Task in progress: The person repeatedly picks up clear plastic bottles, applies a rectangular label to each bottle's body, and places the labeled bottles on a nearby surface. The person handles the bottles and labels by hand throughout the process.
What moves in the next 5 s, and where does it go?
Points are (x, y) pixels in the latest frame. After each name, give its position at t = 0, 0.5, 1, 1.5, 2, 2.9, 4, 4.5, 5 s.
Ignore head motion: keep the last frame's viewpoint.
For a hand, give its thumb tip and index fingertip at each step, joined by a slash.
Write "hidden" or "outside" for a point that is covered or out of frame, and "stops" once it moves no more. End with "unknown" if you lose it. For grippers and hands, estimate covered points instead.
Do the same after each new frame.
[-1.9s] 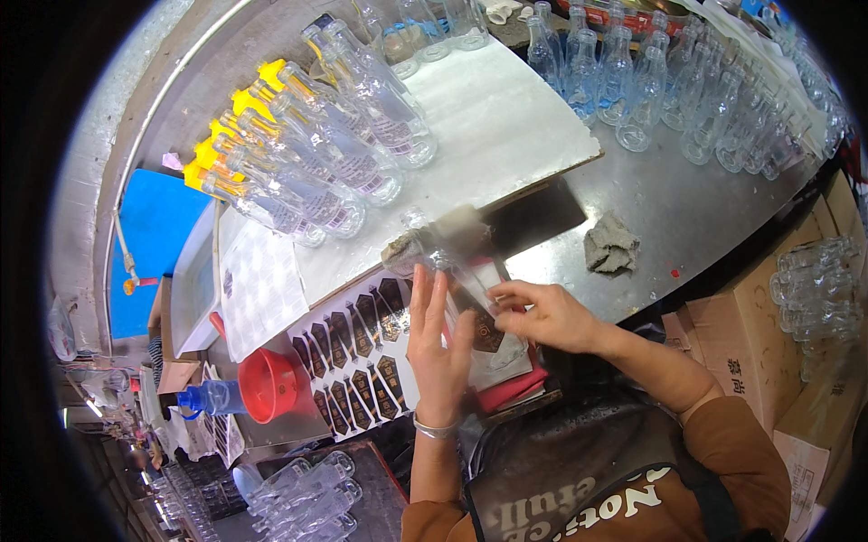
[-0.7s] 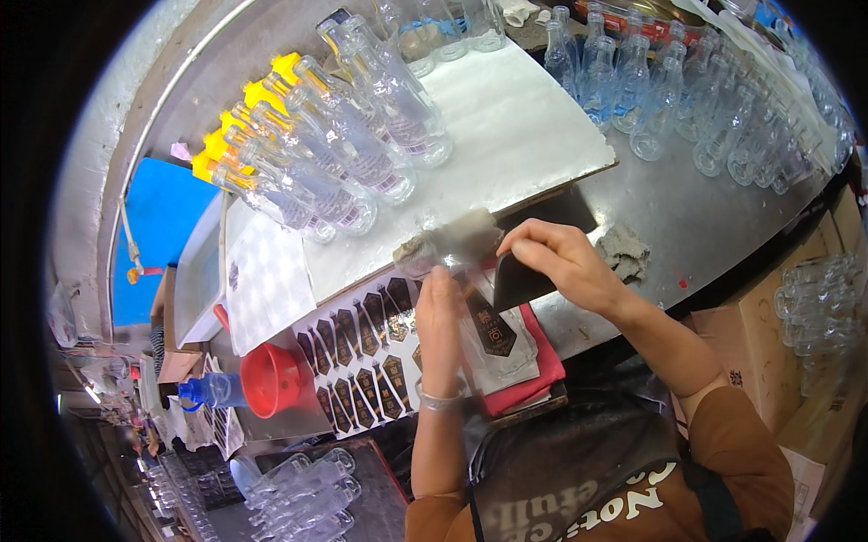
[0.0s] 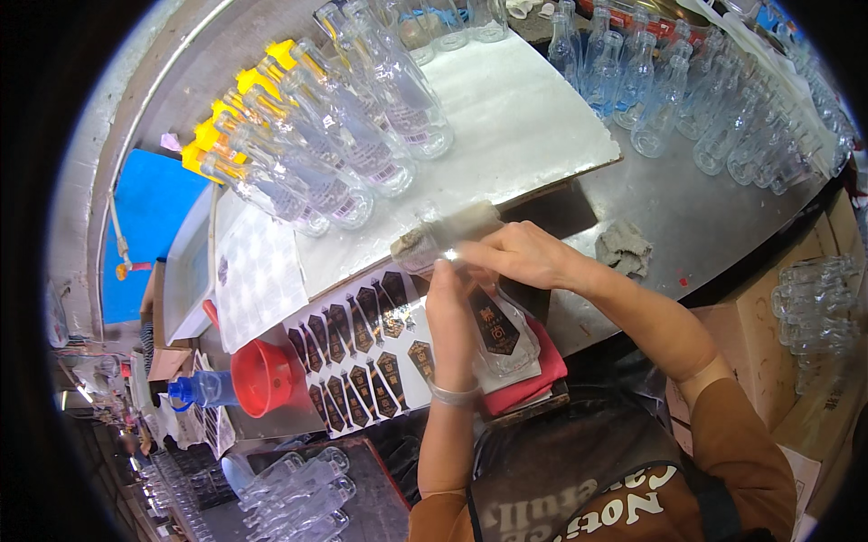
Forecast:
clear bottle: (484, 309) (485, 309) (487, 309) (490, 305) (488, 309) (479, 307) (480, 313) (494, 302) (487, 286)
black scraper card: (526, 298) (526, 300) (490, 234) (490, 238) (490, 242) (513, 340) (488, 311) (569, 328) hidden
left hand: (435, 260)/(474, 257) (434, 261)/(477, 259) (518, 365)/(442, 307) (523, 368)/(446, 319) (521, 366)/(432, 320) (516, 369)/(434, 321) (520, 368)/(440, 323) (532, 365)/(438, 310) (428, 332)/(365, 296)
right hand: (456, 252)/(484, 282) (461, 259)/(482, 281) (493, 235)/(477, 210) (501, 381)/(499, 370) (491, 276)/(484, 265) (524, 346)/(508, 329) (514, 309)/(508, 296) (543, 289)/(530, 313) (549, 324)/(549, 298)

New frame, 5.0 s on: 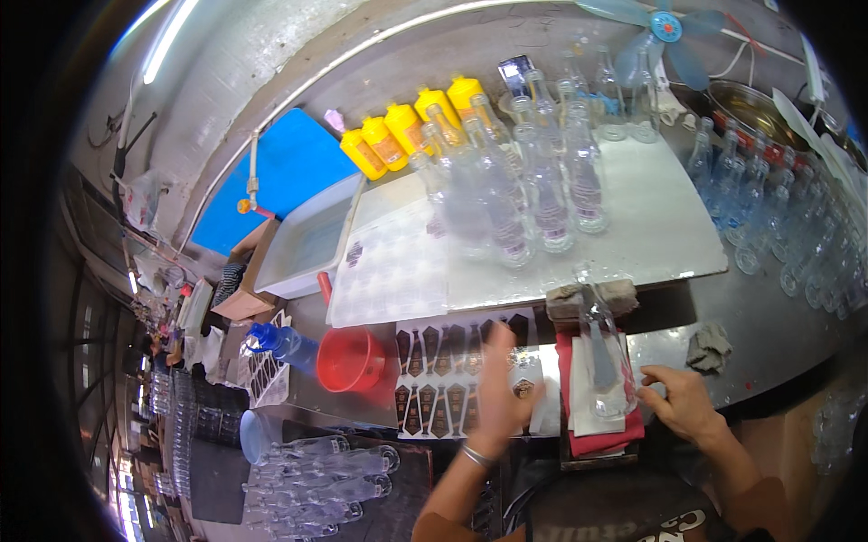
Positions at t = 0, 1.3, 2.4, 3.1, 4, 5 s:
black scraper card: hidden hidden (649, 420) (634, 411) (643, 352) hidden
left hand: (539, 375)/(499, 327) (434, 334)/(431, 319) (584, 381)/(584, 344) (587, 384)/(588, 348) (590, 386)/(588, 349) (604, 431)/(560, 362)
right hand: (641, 392)/(645, 373) (621, 417)/(629, 369) (627, 375)/(624, 347) (610, 370)/(611, 340) (648, 344)/(639, 328) (616, 415)/(605, 407)

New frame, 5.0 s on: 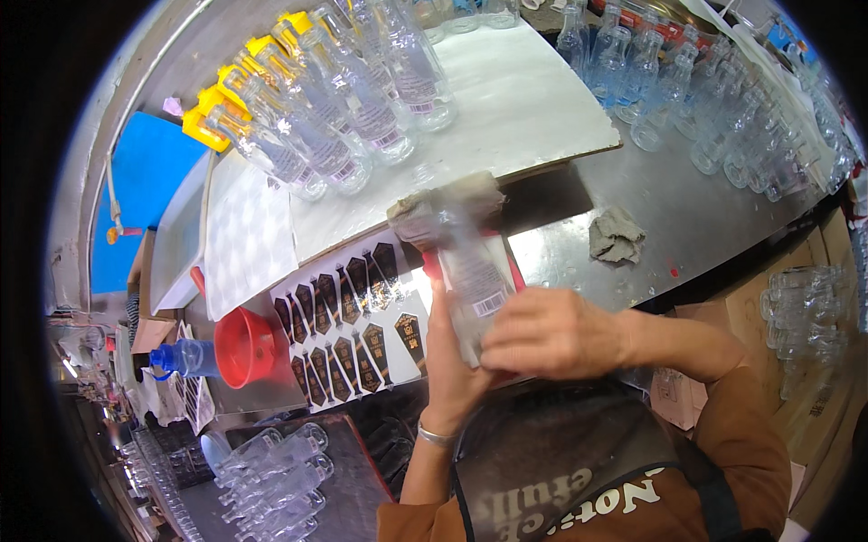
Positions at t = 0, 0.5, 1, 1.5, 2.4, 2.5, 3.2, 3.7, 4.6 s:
clear bottle: (473, 278) (481, 283) (468, 273) (469, 278) (455, 258) (432, 250) (517, 34) (425, 11) (432, 16)
clear bottle: (499, 12) (499, 12) (499, 12) (499, 12) (499, 12) (499, 12) hidden hidden (492, 254)
black scraper card: hidden hidden (497, 216) (478, 250) (509, 313) (520, 248) (523, 39) (525, 77) (527, 172)
clear barcode label: (480, 287) (476, 287) (471, 287) (478, 291) (467, 271) (471, 253) (516, 74) (432, 39) hidden
left hand: (511, 351)/(432, 284) (505, 341)/(410, 299) (488, 348)/(404, 301) (494, 348)/(409, 304) (461, 288)/(412, 251) (462, 274)/(415, 243) (375, 194)/(367, 186) (383, 200)/(375, 196) (510, 291)/(449, 207)
right hand: (510, 337)/(491, 332) (456, 301)/(453, 289) (494, 274)/(487, 257) (485, 239)/(473, 214) (526, 312)/(504, 296) (522, 223)/(501, 220) outside outside (423, 115)/(445, 88)

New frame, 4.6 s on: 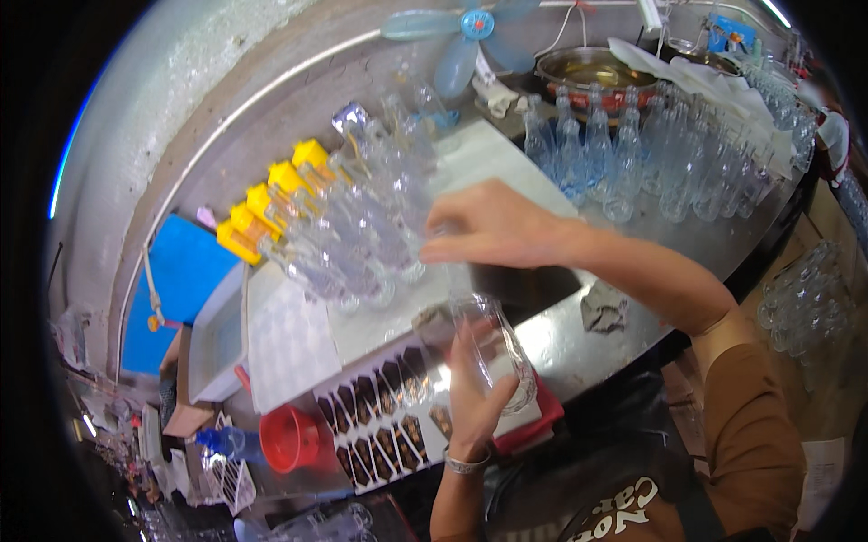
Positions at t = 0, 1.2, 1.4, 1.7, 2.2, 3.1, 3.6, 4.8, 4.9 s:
clear bottle: (491, 346) (492, 367) (493, 361) (493, 361) (490, 364) (484, 363) (484, 364) (482, 373) (482, 374)
black scraper card: (505, 282) hidden hidden (594, 398) (571, 385) (521, 354) hidden (564, 411) (564, 411)
black tie-shaped label: (438, 420) (438, 420) (438, 420) (438, 420) (458, 404) (493, 374) (492, 384) stops
left hand: (511, 371)/(457, 314) (481, 385)/(452, 357) (403, 416)/(387, 398) (467, 466)/(445, 445) (424, 452)/(446, 430) (507, 386)/(450, 357) (489, 380)/(468, 344) (481, 392)/(457, 366) (486, 396)/(460, 364)
right hand: (425, 256)/(437, 226) (531, 403)/(522, 369) (562, 380)/(552, 357) (574, 374)/(567, 361) (539, 417)/(526, 400) (466, 334)/(477, 315) (506, 388)/(494, 337) (513, 383)/(504, 359) (510, 384)/(501, 358)

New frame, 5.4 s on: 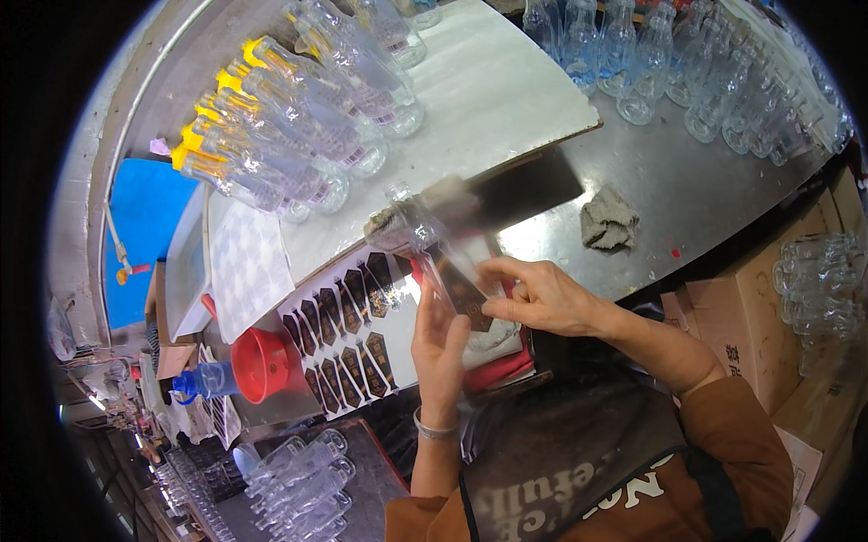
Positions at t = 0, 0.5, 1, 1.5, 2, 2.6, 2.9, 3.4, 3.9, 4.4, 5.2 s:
black scraper card: (551, 350) (558, 273) (423, 240) (498, 297) (520, 283) (510, 275) (511, 275) (519, 281) (447, 208) hidden hidden
black tie-shaped label: (465, 298) (468, 298) (477, 303) (465, 298) (471, 308) (478, 308) (479, 306) (478, 302) (482, 298) (487, 306) (467, 306)
left hand: (464, 319)/(431, 275) (465, 318)/(429, 275) (467, 317)/(430, 276) (412, 238)/(431, 253) (404, 246)/(438, 240) (415, 248)/(447, 240) (407, 245)/(445, 237) (413, 234)/(448, 233) (492, 333)/(423, 284) (514, 347)/(421, 300) (503, 354)/(413, 306)
right hand: (488, 309)/(482, 269) (541, 208)/(528, 224) (434, 228)/(415, 208) (518, 292)/(491, 274) (438, 235)/(464, 256) (424, 232)/(465, 259) (427, 234)/(464, 256) (445, 234)/(468, 252) (448, 210)/(428, 188) (461, 314)/(453, 299) (537, 370)/(524, 361)

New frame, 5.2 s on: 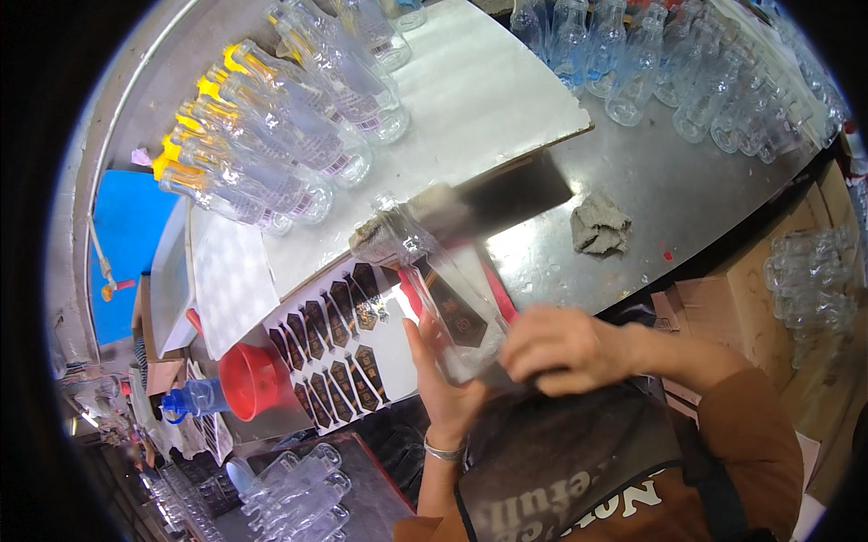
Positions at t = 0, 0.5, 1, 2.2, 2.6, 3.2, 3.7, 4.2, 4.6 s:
clear bottle: (448, 301) (447, 297) (448, 294) (453, 302) (454, 303) (459, 300) (457, 297) (462, 287) (455, 274)
black scraper card: hidden (528, 354) (531, 281) (505, 310) (502, 303) (472, 270) (443, 239) (557, 339) hidden
left hand: (497, 364)/(403, 319) (455, 333)/(415, 290) (413, 260)/(410, 252) (406, 259)/(429, 254) (407, 261)/(429, 247) (426, 333)/(396, 303) (508, 357)/(410, 307) (508, 349)/(407, 293) (415, 327)/(350, 293)
right hand: (535, 381)/(521, 373) (486, 322)/(485, 294) (514, 255)/(499, 248) (460, 269)/(421, 250) (456, 262)/(419, 241) (427, 256)/(400, 246) (451, 242)/(434, 230) (506, 287)/(492, 309) (520, 322)/(518, 292)

